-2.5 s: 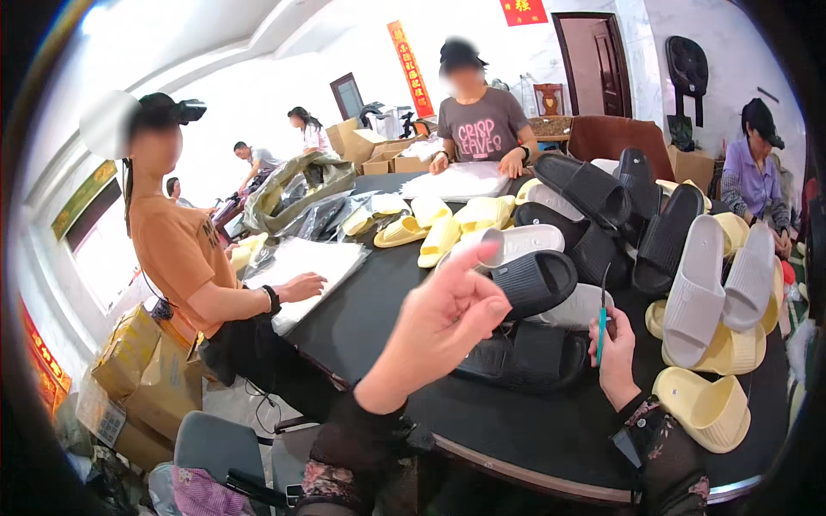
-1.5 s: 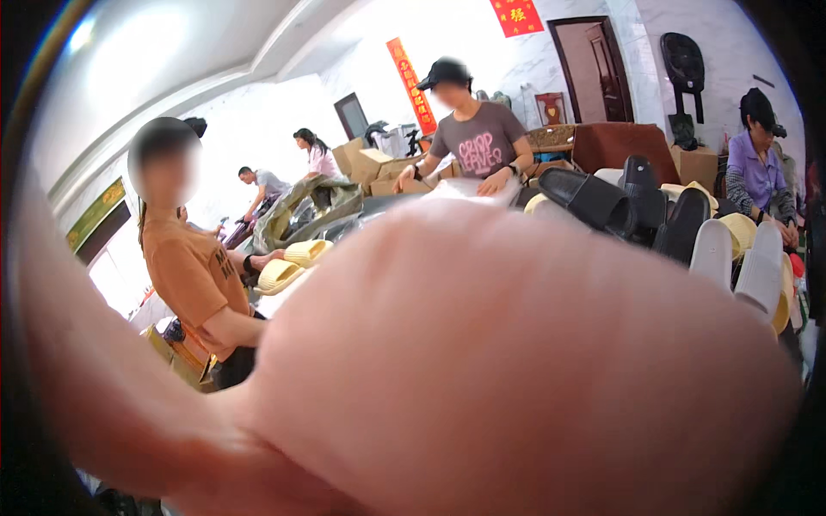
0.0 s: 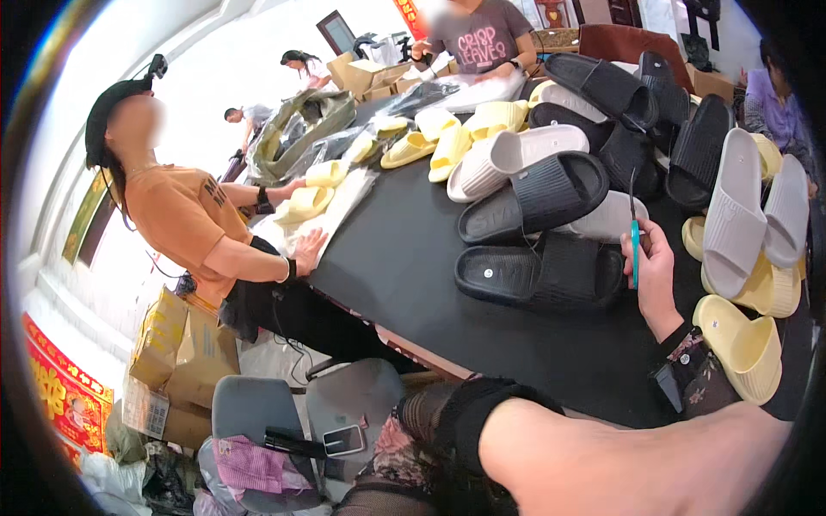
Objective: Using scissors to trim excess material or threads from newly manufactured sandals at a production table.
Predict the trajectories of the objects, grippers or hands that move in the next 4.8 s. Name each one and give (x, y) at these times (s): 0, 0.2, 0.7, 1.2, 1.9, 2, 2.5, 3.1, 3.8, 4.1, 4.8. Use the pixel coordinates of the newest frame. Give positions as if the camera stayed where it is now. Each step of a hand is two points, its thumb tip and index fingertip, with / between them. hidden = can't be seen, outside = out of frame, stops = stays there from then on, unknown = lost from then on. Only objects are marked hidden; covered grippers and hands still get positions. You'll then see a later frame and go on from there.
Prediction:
teal-handled scissors: (635, 240) (646, 239) (620, 227) (620, 226) (572, 262) (571, 263) (578, 263) (605, 259) (617, 252) (612, 251) (695, 295)
pair of black slide sandals: (542, 232) (542, 232) (542, 232) (561, 245) (488, 248) (496, 249) (503, 253) (493, 274) (531, 306) (531, 307) (591, 257)
right hand: (628, 235)/(632, 224) (636, 239)/(643, 219) (613, 233)/(624, 218) (612, 231)/(622, 217) (570, 281)/(581, 248) (568, 283)/(580, 251) (576, 280)/(585, 249) (594, 270)/(604, 244) (609, 257)/(613, 235) (605, 260)/(609, 236) (685, 305)/(692, 271)

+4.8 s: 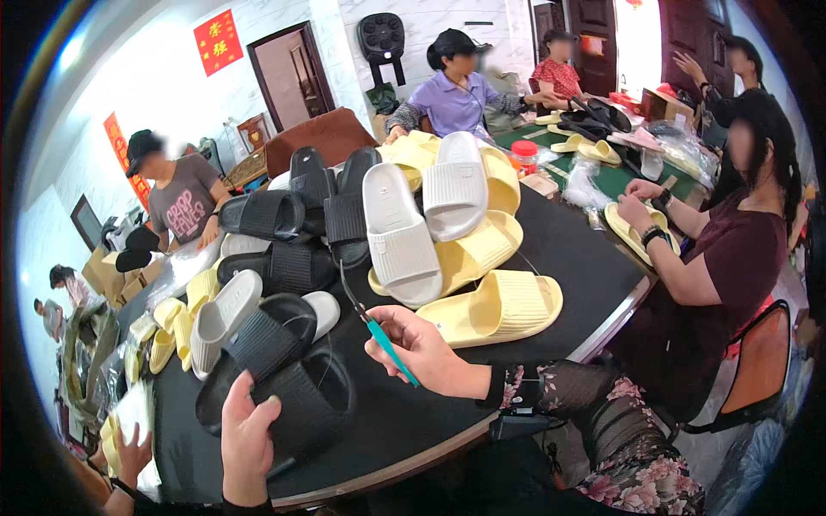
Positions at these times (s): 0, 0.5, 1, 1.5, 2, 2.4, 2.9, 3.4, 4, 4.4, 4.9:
teal-handled scissors: (378, 333) (425, 303) (431, 304) (423, 315) (416, 317) (352, 338) (325, 380) (331, 388) (328, 392) (325, 387) (327, 384)
pair of black slide sandals: (284, 369) (376, 136) (421, 168) stops
pair of light grey slide sandals: (239, 316) (239, 316) (239, 316) (239, 316) (239, 316) (239, 316) (239, 316) (239, 316) (239, 316) (239, 316) (256, 356)
left hand: (277, 405)/(268, 362) (364, 160)/(347, 124) (392, 219)/(380, 180) (370, 427)/(371, 417) (432, 502)/(434, 501) (456, 506)/(460, 499) (458, 509)/(460, 503) (452, 507)/(461, 495) outside (230, 364)/(237, 368) (239, 377)/(243, 374)
right hand: (372, 348)/(365, 318) (417, 316)/(414, 285) (422, 318)/(417, 289) (416, 328)/(408, 304) (409, 327)/(404, 309) (349, 354)/(341, 331) (322, 390)/(316, 375) (326, 399)/(319, 383) (322, 403)/(318, 388) (320, 399)/(316, 385) (324, 392)/(316, 377)

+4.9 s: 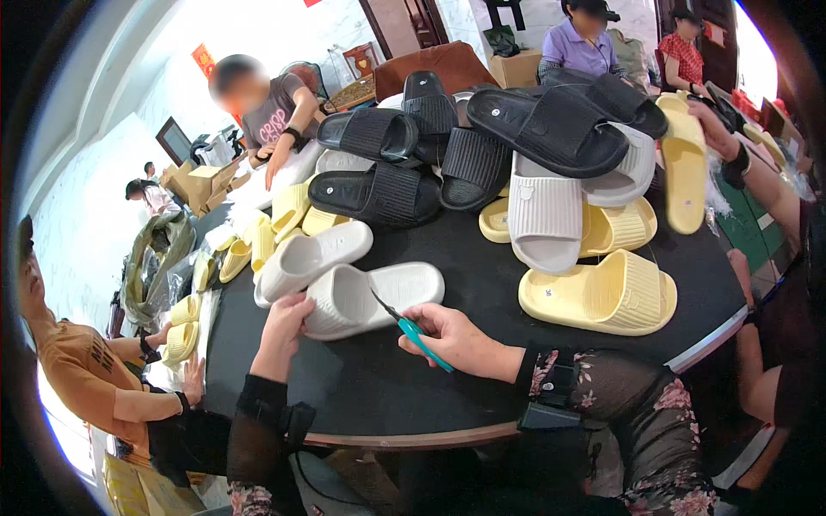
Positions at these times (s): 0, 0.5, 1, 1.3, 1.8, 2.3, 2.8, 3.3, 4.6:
pair of light grey slide sandals: (336, 281) (322, 298) (326, 298) (323, 300) (283, 347) (333, 357) (337, 353) (320, 263) (339, 261)
left hand: (312, 301)/(317, 298) (275, 340)/(271, 324) (287, 319)/(307, 302) (285, 323)/(299, 319) (273, 336)/(260, 337) (307, 336)/(305, 347) (321, 349)/(332, 343) (303, 270)/(302, 246) (320, 288)/(310, 257)

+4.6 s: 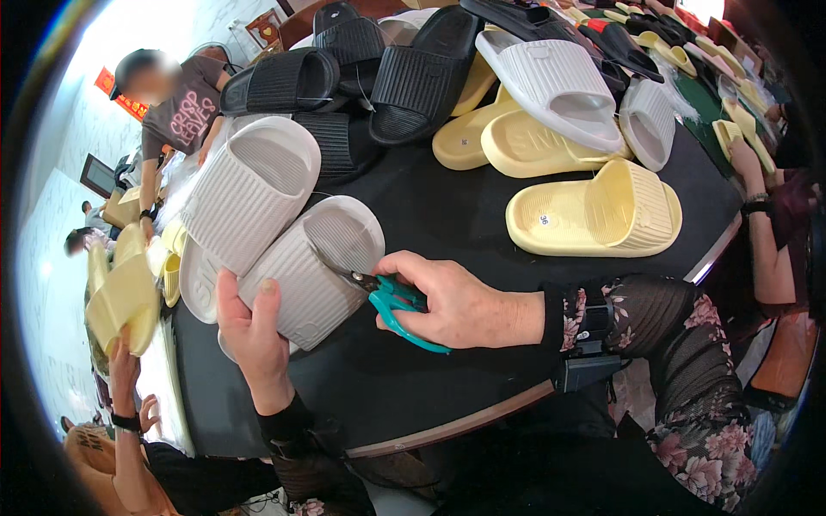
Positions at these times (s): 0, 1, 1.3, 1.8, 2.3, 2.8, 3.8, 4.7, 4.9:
teal-handled scissors: (385, 295) (394, 240) (395, 231) (399, 220) (393, 235) (390, 273) (412, 251) (476, 207) (467, 210)
pair of light grey slide sandals: (274, 241) (299, 245) (304, 245) (306, 244) (274, 242) (276, 244) (311, 256) outside (480, 2)
left hand: (262, 283)/(240, 247) (307, 295)/(279, 248) (309, 297)/(286, 252) (312, 300)/(293, 255) (272, 279)/(251, 245) (261, 275)/(243, 240) (302, 270)/(295, 237) (445, 7)/outside (411, 26)/(394, 2)
right hand: (393, 313)/(380, 277) (394, 261)/(392, 215) (394, 256)/(393, 207) (390, 251)/(389, 194) (393, 258)/(385, 215) (397, 298)/(388, 254) (404, 273)/(395, 227) (470, 221)/(464, 174) (459, 227)/(451, 192)

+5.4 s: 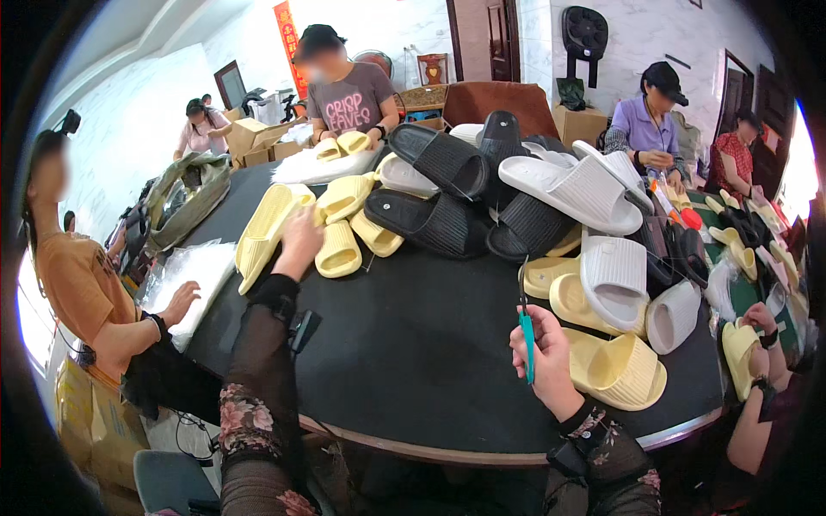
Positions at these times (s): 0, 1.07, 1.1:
yellow slide sandal: (292, 214) (383, 271) (389, 274)
left hand: (319, 227)/(314, 206) (363, 315)/(350, 269) (370, 321)/(359, 274)

